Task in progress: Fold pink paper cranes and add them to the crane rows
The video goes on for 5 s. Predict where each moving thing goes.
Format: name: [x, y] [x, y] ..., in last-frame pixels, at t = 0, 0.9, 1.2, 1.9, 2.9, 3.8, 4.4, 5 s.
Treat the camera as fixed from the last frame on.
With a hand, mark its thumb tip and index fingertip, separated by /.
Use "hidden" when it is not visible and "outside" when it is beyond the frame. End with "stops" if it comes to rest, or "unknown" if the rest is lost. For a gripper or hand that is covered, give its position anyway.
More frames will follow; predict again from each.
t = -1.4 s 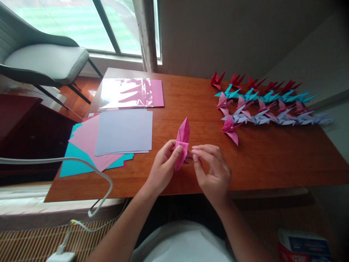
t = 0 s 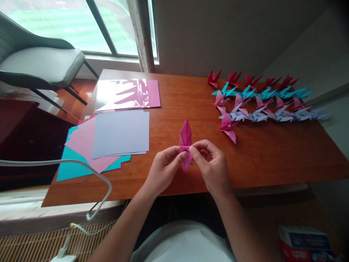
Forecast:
partly folded pink paper crane: [185, 146] [186, 149] [186, 149] [186, 150] [185, 151] [190, 147] [194, 146] [198, 141]
left hand: [191, 153]/[193, 155] [187, 150]/[187, 155] [189, 152]/[186, 159] [192, 155]/[188, 158] [191, 155]/[188, 158] [192, 156]/[190, 159] [193, 158]/[191, 158] [196, 160]/[195, 162]
right hand: [191, 148]/[191, 150] [191, 152]/[189, 156] [191, 151]/[189, 155] [190, 151]/[189, 153] [189, 152]/[189, 155] [193, 148]/[192, 148] [192, 147]/[192, 152] [197, 144]/[197, 148]

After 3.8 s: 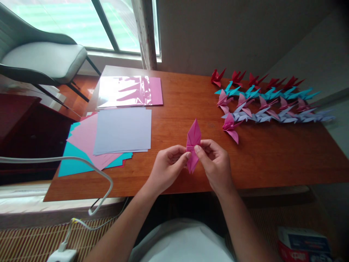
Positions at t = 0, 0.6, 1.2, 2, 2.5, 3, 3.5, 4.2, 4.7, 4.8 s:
partly folded pink paper crane: [193, 146] [196, 145] [200, 140] [199, 145] [192, 148] [192, 150] [188, 161] [187, 158] [188, 157] [189, 157]
left hand: [195, 155]/[192, 158] [196, 157]/[194, 157] [198, 159]/[197, 161] [188, 152]/[195, 154] [192, 154]/[195, 154] [192, 154]/[195, 155] [187, 153]/[192, 154] [177, 146]/[188, 150] [190, 153]/[192, 146] [190, 153]/[192, 146]
right hand: [196, 147]/[195, 147] [195, 146]/[194, 151] [200, 143]/[199, 147] [200, 149]/[202, 146] [192, 156]/[191, 147] [191, 151]/[184, 145] [190, 157]/[180, 153] [192, 156]/[180, 145] [193, 151]/[188, 140] [195, 150]/[189, 144]

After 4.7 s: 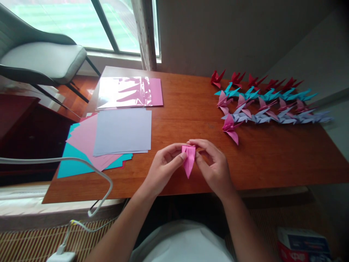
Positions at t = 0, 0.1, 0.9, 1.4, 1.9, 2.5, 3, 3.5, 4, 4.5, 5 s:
left hand: [190, 154]/[193, 148] [190, 154]/[193, 147] [188, 153]/[193, 150] [189, 153]/[193, 150] [186, 153]/[192, 149] [183, 150]/[190, 148] [189, 153]/[193, 149] [190, 152]/[194, 148] [188, 150]/[191, 146] [189, 151]/[193, 147] [191, 152]/[196, 149]
right hand: [194, 152]/[188, 141] [195, 151]/[189, 145] [192, 152]/[187, 149] [190, 150]/[184, 143] [189, 150]/[183, 145] [190, 157]/[179, 159] [198, 154]/[193, 148] [195, 150]/[192, 147] [196, 149]/[193, 146] [196, 150]/[193, 149] [199, 151]/[196, 152]

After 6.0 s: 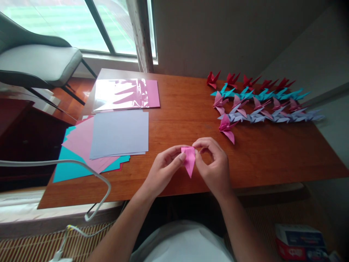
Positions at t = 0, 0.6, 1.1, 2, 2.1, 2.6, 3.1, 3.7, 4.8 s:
left hand: [188, 154]/[192, 148] [189, 155]/[193, 148] [189, 155]/[193, 148] [189, 154]/[193, 147] [189, 154]/[192, 148] [187, 152]/[191, 152] [186, 152]/[190, 155] [188, 153]/[189, 154] [189, 153]/[188, 157]

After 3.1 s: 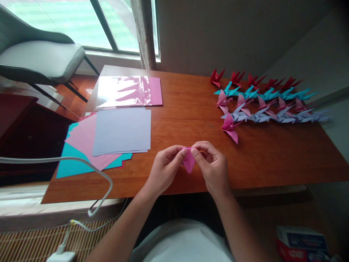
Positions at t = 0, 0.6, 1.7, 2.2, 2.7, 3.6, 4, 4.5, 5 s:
partly folded pink paper crane: [189, 159] [191, 158] [190, 161] [191, 163] [193, 156] [198, 157] [192, 152] [186, 147] [186, 146]
left hand: [189, 151]/[193, 154] [191, 152]/[192, 153] [192, 152]/[190, 156] [192, 152]/[191, 158] [197, 159]/[196, 164] [199, 161]/[196, 169] [198, 157]/[194, 150] [186, 148]/[190, 148] [187, 148]/[190, 146]
right hand: [192, 150]/[191, 151] [194, 151]/[194, 149] [192, 151]/[192, 153] [194, 152]/[194, 156] [200, 148]/[198, 149] [202, 151]/[201, 154] [200, 145]/[199, 150] [198, 150]/[196, 144] [198, 152]/[191, 149]

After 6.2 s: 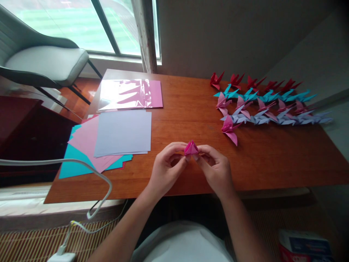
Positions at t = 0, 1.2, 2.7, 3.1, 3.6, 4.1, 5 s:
partly folded pink paper crane: [191, 150] [192, 154] [192, 158] [189, 152] [188, 148] stops
left hand: [192, 157]/[192, 153] [194, 161]/[190, 162] [197, 164]/[195, 167] [195, 158]/[193, 159] [193, 155]/[193, 160] [190, 157]/[192, 157] [191, 159]/[192, 156]
right hand: [194, 155]/[192, 153] [193, 156]/[193, 158] [192, 151]/[192, 153] [194, 151]/[192, 154] [192, 152]/[191, 155] [193, 150]/[195, 144] [194, 153]/[195, 146]

